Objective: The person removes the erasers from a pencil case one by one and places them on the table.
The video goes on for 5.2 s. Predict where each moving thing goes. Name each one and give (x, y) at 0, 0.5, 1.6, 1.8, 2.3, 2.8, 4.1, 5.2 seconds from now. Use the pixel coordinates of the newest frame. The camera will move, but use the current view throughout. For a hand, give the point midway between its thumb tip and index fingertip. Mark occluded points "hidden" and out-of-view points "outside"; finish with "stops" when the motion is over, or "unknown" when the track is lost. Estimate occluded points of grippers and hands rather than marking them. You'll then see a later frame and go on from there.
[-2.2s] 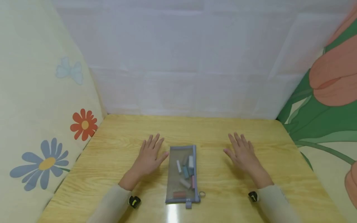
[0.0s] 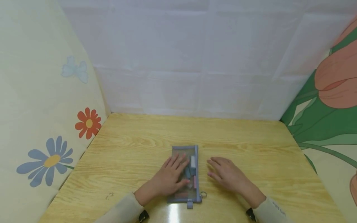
right hand: (202, 167) (198, 174) (193, 188) (194, 190) (195, 195) (194, 197) (195, 191) (195, 182)

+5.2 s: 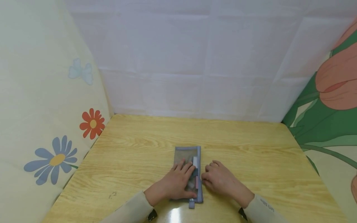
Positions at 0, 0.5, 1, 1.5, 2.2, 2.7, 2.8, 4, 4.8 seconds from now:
right hand: (197, 182) (197, 179) (197, 176) (197, 174) (197, 172) (197, 168) (197, 167) (197, 158) (197, 153)

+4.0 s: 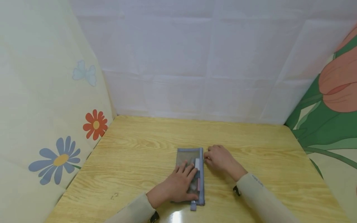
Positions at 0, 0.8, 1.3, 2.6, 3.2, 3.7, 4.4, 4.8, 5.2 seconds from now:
left hand: (192, 182) (192, 182) (192, 182) (192, 182) (193, 181) (197, 176) (201, 175) (198, 170) (188, 172)
right hand: (199, 160) (199, 154) (199, 151) (199, 149) (201, 160) (202, 176) (199, 180) stops

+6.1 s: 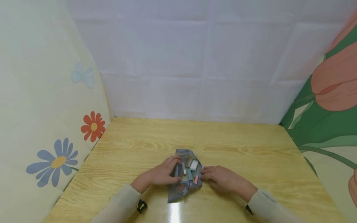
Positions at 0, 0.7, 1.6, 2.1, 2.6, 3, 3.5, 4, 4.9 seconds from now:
pink eraser: (196, 180) (196, 180) (197, 181) (197, 182) (201, 180) (205, 172) (211, 164) stops
right hand: (197, 179) (192, 178) (190, 180) (190, 182) (194, 181) (199, 172) (205, 164) (205, 161) (205, 160)

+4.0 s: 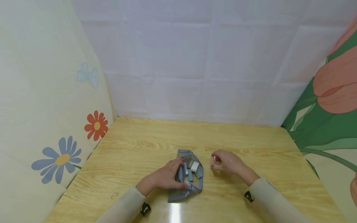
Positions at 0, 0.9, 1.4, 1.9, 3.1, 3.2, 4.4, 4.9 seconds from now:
right hand: (206, 162) (206, 161) (205, 158) (201, 161) (195, 171) (195, 172) (192, 176) (194, 178)

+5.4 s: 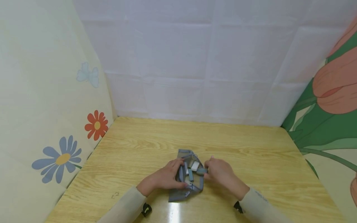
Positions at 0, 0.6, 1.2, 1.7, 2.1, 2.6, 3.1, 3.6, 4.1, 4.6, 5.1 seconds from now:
grey-blue eraser: (202, 171) (209, 163) (216, 158) (219, 158) (221, 157) stops
right hand: (200, 174) (206, 165) (213, 160) (216, 159) (218, 158) (219, 159) (219, 159) (220, 160) (219, 158) (215, 157) (210, 158)

